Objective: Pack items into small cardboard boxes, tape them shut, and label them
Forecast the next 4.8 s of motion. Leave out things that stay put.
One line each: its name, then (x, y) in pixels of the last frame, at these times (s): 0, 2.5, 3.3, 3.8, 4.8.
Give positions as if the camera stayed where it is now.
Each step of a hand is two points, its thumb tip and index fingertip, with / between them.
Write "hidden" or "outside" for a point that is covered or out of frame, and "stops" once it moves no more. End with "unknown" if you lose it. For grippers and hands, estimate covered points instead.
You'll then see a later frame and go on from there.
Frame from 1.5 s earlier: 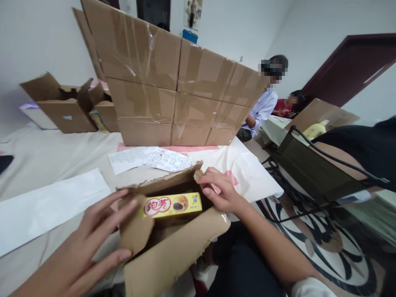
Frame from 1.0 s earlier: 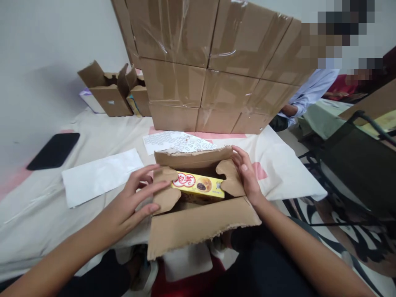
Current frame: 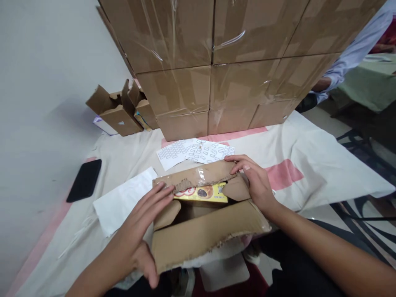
small brown cardboard box: (205, 213) (186, 196) stops
left hand: outside/(170, 197) (269, 292)/(263, 277) outside outside outside
right hand: (245, 164)/(233, 176) (279, 153)/(275, 164) (283, 151)/(276, 161) (287, 151)/(278, 161) (284, 151)/(278, 161)

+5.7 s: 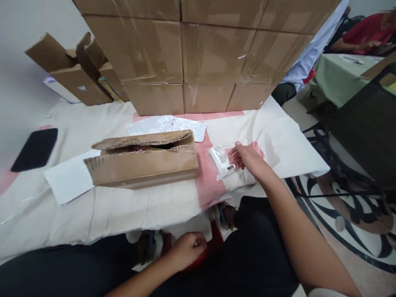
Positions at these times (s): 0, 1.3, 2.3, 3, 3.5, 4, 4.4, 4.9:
strip of clear tape: hidden hidden (233, 163) (236, 175) (234, 177) (234, 179) stops
left hand: (204, 246)/(207, 247) (234, 169)/(233, 147) (234, 168)/(232, 146) (240, 171)/(232, 145) (240, 171)/(232, 146) (241, 185)/(238, 152) (239, 178)/(228, 142) (239, 176)/(226, 143)
right hand: (235, 140)/(231, 156) (230, 141)/(230, 153) (232, 159)/(236, 155) (239, 175)/(245, 177) (237, 179)/(240, 178) (235, 180)/(236, 179) stops

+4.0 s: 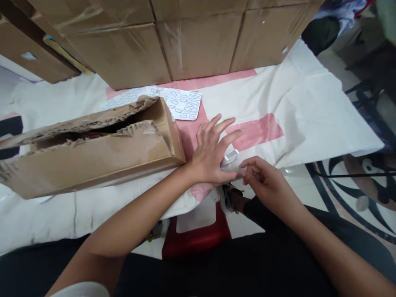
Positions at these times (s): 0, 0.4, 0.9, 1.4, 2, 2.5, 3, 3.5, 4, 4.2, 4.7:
strip of clear tape: (238, 169) (238, 171) (237, 171) (239, 168) (232, 166) (232, 164) (233, 169) (234, 168) (234, 173) stops
left hand: (247, 178)/(244, 132) (245, 170)/(228, 118) (244, 166)/(226, 119) (235, 157)/(226, 122) (230, 155)/(222, 120) (228, 155)/(218, 125) (229, 154)/(220, 127) (231, 156)/(223, 129) (231, 158)/(223, 129) (230, 157)/(221, 129) (231, 157)/(220, 127)
right hand: (239, 171)/(241, 170) (242, 172)/(240, 170) (239, 171)/(237, 169) (241, 173)/(238, 172) (236, 172)/(232, 169) (233, 171)/(233, 172) (235, 171)/(236, 174) (235, 172)/(237, 178) (236, 172)/(238, 178) (235, 171)/(233, 175) (236, 174)/(230, 173)

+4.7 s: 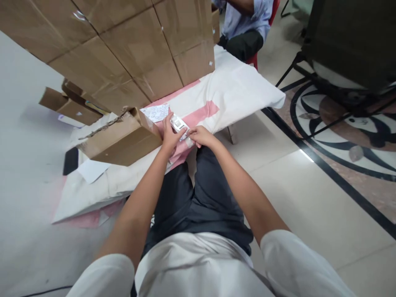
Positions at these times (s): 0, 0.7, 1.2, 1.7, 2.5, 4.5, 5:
right hand: (191, 139)/(187, 139) (186, 139)/(190, 136) (187, 137)/(189, 136) (186, 137)/(189, 135) (189, 137)/(192, 138) (185, 134)/(192, 143) (190, 135)/(196, 145)

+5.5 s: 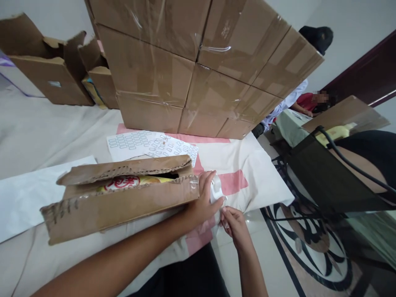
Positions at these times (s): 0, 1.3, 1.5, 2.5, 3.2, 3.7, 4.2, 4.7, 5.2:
small brown cardboard box: (124, 199) (124, 199) (124, 199) (124, 199) (124, 199) (124, 187) (166, 166) stops
strip of clear tape: (222, 210) (224, 211) (226, 212) (223, 212) (237, 202) (211, 169) (176, 124) (95, 72) (122, 79)
left hand: (220, 196)/(216, 173) (223, 193)/(217, 174) (222, 191)/(217, 174) (219, 189)/(216, 172) (230, 207)/(233, 193) (217, 176)/(223, 183) (178, 158)/(185, 136) (87, 60)/(99, 59) (103, 50)/(110, 45)
right hand: (223, 206)/(222, 220) (228, 209)/(228, 224) (231, 208)/(230, 223) (225, 212)/(227, 226) (249, 200)/(247, 203) (152, 188)/(169, 136) (181, 143)/(175, 135) (97, 107)/(99, 122) (128, 93)/(141, 118)

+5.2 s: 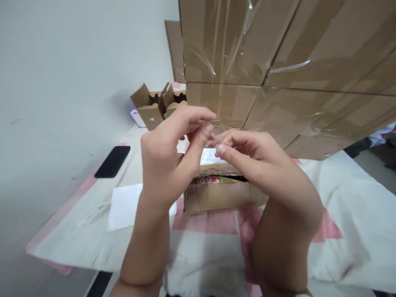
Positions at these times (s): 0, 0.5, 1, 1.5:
strip of clear tape: (213, 137) (227, 171) (226, 178) (226, 178)
left hand: (208, 124)/(213, 120) (222, 175)/(240, 163) (226, 177)/(238, 167) (229, 169)/(236, 161)
right hand: (216, 145)/(219, 160) (228, 153)/(232, 153) (221, 153)/(224, 155) unknown

